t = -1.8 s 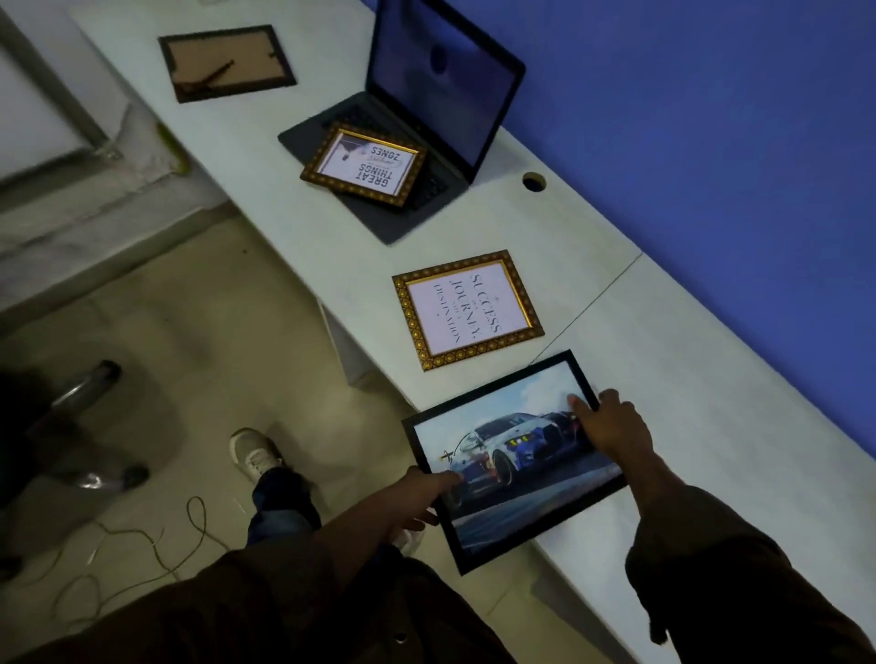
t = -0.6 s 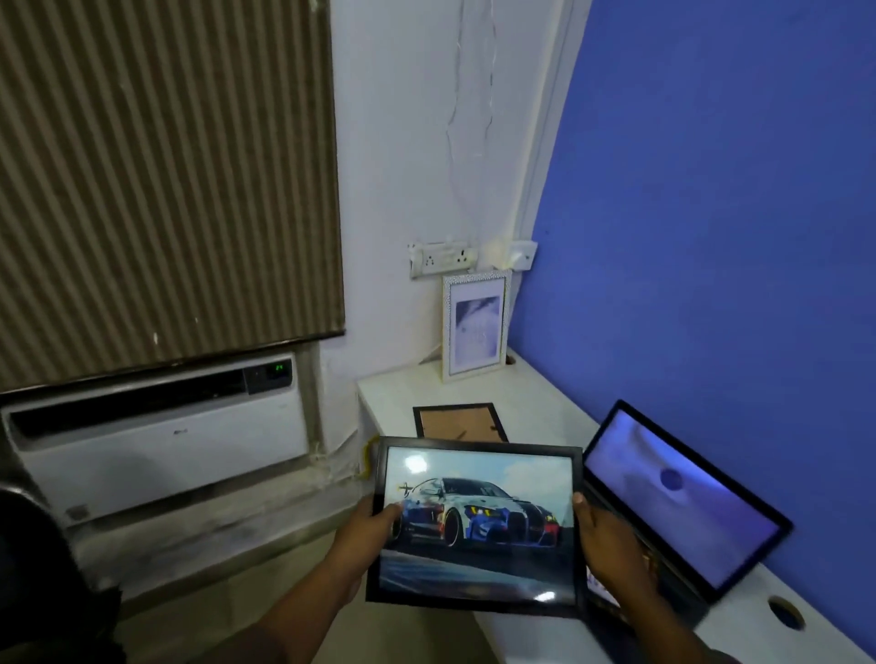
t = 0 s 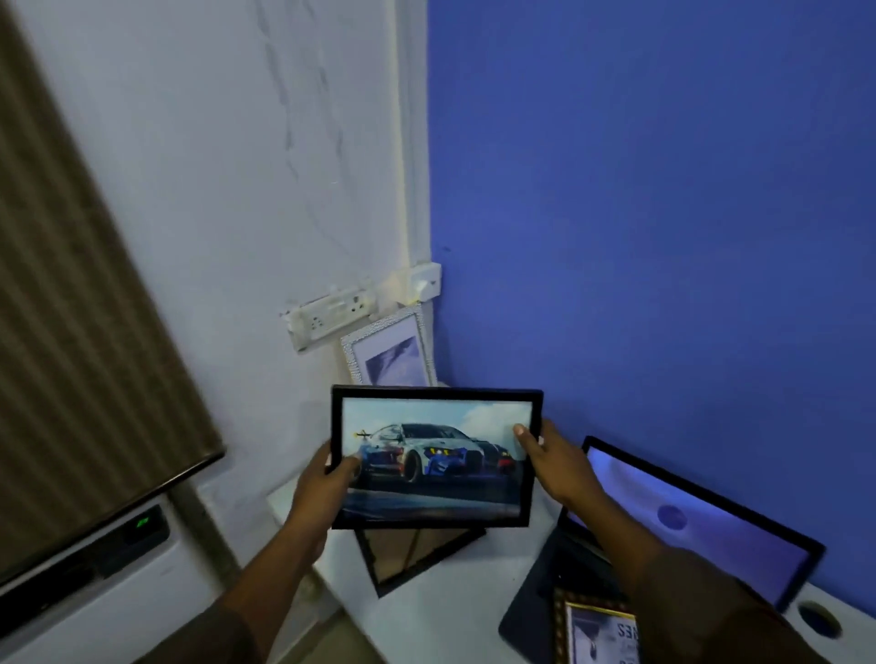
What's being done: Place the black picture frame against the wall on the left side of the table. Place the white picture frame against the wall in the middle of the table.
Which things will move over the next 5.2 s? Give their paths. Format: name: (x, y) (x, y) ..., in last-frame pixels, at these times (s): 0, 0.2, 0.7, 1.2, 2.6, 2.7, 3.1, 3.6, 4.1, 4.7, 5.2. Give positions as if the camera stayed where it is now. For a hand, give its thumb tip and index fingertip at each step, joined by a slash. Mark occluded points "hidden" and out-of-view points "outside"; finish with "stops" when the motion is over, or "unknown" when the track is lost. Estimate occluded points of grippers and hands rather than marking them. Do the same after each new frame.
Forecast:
black frame with car picture: (434, 457) (440, 400) (503, 370) (533, 395) (546, 403) stops
white patterned "Small Steps" frame: (391, 359) (391, 359) (391, 359) (391, 359) (391, 359) (391, 359) (390, 375) (395, 376) (459, 352) (673, 488) outside
left hand: (359, 457)/(355, 438) (377, 399)/(374, 379) (459, 360)/(463, 355) (498, 375)/(492, 373) (365, 407)/(348, 414) (356, 405)/(345, 410) (370, 421)/(358, 419) (363, 414)/(365, 412) (395, 347)/(397, 350) (669, 419)/(668, 412) (757, 557)/(744, 523)
right hand: (516, 422)/(526, 422) (516, 381)/(532, 382) (558, 362)/(576, 379) (575, 401)/(595, 413) (451, 359)/(470, 351) (437, 358)/(459, 347) (423, 354)/(436, 336) (421, 363)/(424, 350) (488, 383)/(499, 374) (705, 449)/(730, 459) outside

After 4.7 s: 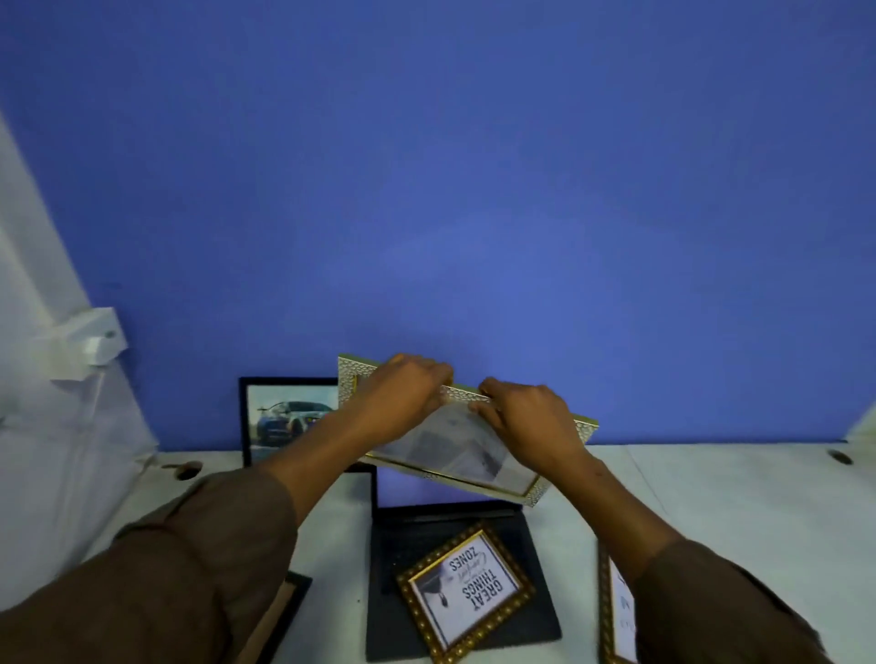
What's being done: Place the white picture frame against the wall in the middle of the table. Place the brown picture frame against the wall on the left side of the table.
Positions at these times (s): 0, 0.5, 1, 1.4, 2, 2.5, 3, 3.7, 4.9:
white patterned "Small Steps" frame: (461, 438) (577, 380) (595, 394) (573, 422) (553, 424) (555, 415) stops
brown-gold "Success" frame: (619, 609) (619, 609) (619, 609) (619, 609) (619, 609) (619, 609) (642, 625) (642, 628) (277, 616)
left hand: (443, 388)/(440, 383) (519, 454)/(501, 434) (574, 413)/(572, 423) (581, 426)/(573, 423) (577, 421)/(546, 404) (606, 473)/(562, 466) (635, 571)/(586, 561) (654, 570)/(622, 596) outside
right hand: (475, 400)/(489, 399) (659, 363)/(656, 389) (691, 386)/(687, 388) (658, 415)/(659, 413) (625, 423)/(625, 413) (666, 485)/(673, 478) (697, 582)/(706, 574) (698, 587)/(707, 611) (325, 571)/(331, 564)

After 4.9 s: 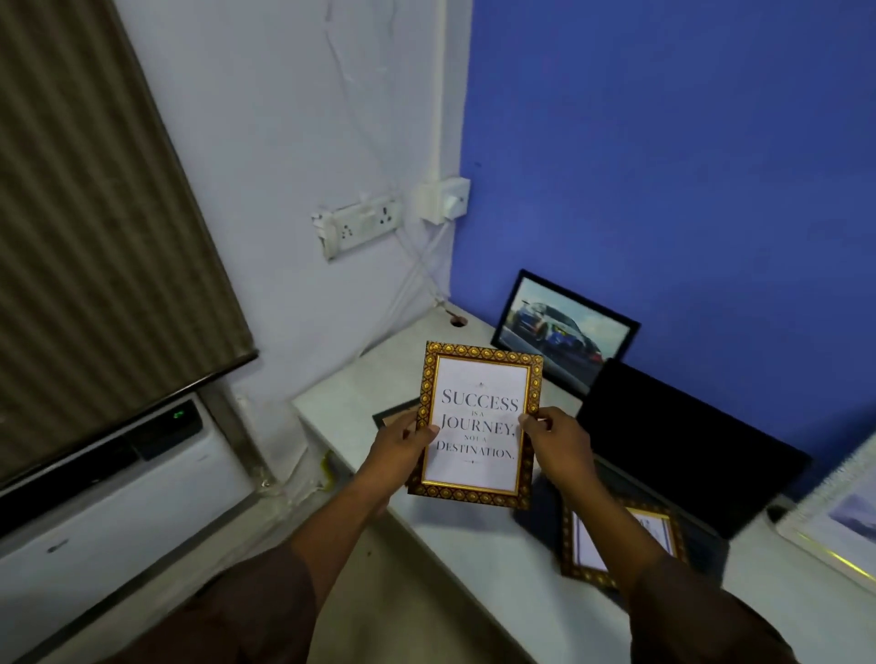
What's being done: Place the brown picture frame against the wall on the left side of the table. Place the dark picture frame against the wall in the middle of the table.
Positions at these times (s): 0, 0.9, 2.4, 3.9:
brown-gold "Success" frame: (476, 424) (401, 332) (383, 323) (381, 318)
dark "Stay Focused" frame: (396, 415) (396, 415) (396, 415) (441, 471)
left hand: (435, 427)/(439, 416) (381, 336)/(379, 331) (374, 339)/(350, 338) (416, 399)/(401, 400)
right hand: (524, 413)/(528, 416) (423, 312)/(429, 316) (400, 308)/(411, 300) (452, 452)/(458, 452)

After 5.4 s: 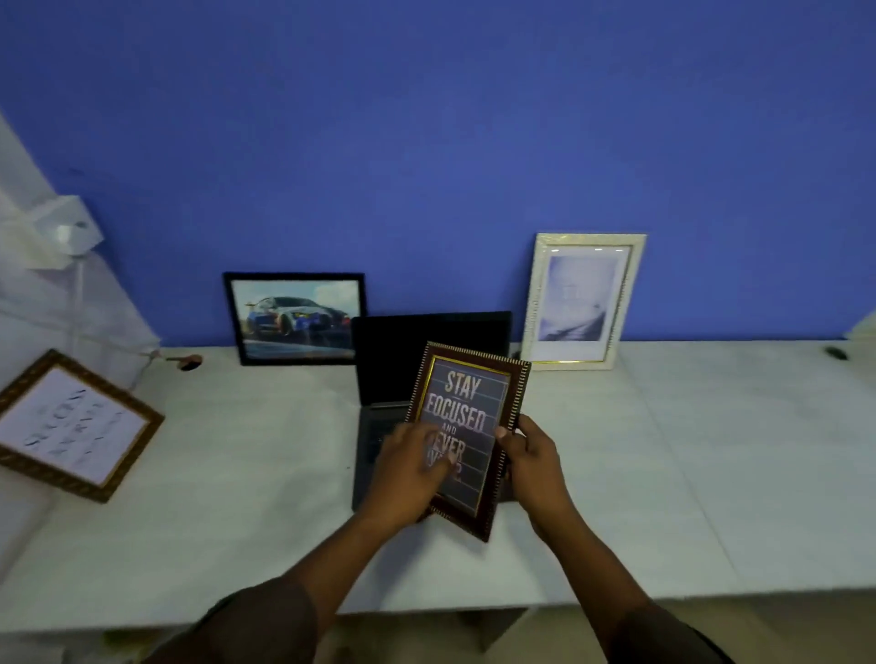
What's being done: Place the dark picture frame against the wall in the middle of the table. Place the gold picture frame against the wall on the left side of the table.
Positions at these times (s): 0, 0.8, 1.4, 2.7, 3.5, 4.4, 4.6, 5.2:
dark "Stay Focused" frame: (463, 437) (595, 414) (589, 401) (590, 408) (584, 413) (605, 408) stops
left hand: (454, 455)/(446, 430) (553, 396)/(559, 399) (565, 394)/(567, 399) (562, 349)/(585, 369) (544, 376)/(544, 392) (415, 480)/(401, 492) (421, 481)/(405, 491) (419, 482)/(399, 494)
right hand: (500, 423)/(492, 414) (650, 394)/(644, 392) (642, 378)/(634, 377) (651, 380)/(640, 379) (649, 410)/(650, 403) (511, 460)/(517, 450) (501, 446)/(510, 442) (480, 433)/(475, 429)

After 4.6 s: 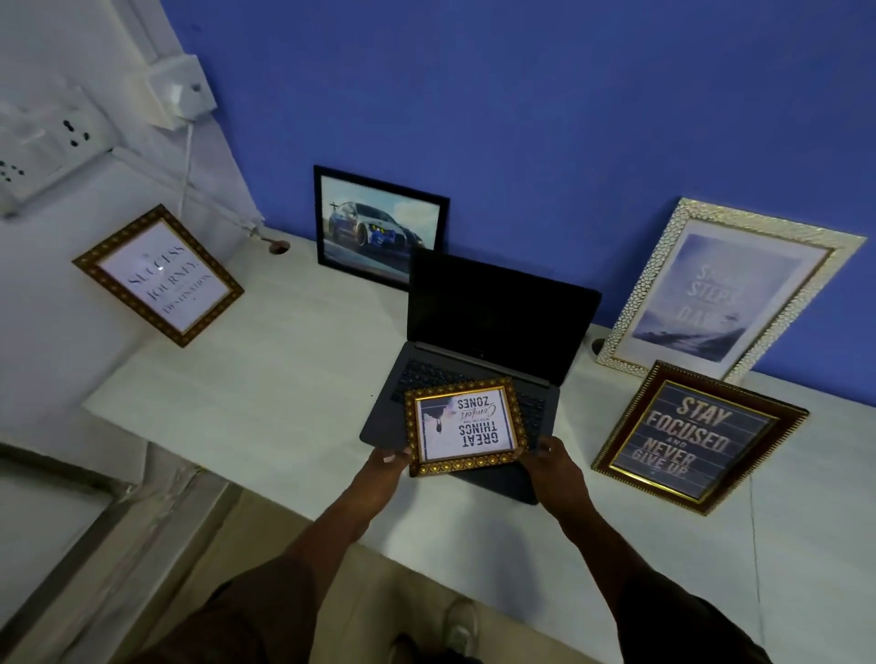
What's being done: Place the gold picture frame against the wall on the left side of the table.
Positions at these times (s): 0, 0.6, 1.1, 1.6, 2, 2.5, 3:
gold "Great Things" frame: (465, 426) (452, 413) (351, 422) (290, 368) (308, 353) (302, 348) (296, 321)
left hand: (413, 445)/(402, 446) (416, 444)/(399, 444) (280, 362)/(282, 374) (172, 339)/(200, 347) (183, 311)/(248, 330) (212, 305)/(255, 315) (215, 285)/(243, 293)
right hand: (518, 444)/(535, 441) (502, 419)/(499, 412) (306, 343)/(305, 356) (313, 314)/(306, 339) (334, 300)/(314, 320) (327, 289)/(313, 310) (313, 251)/(306, 272)

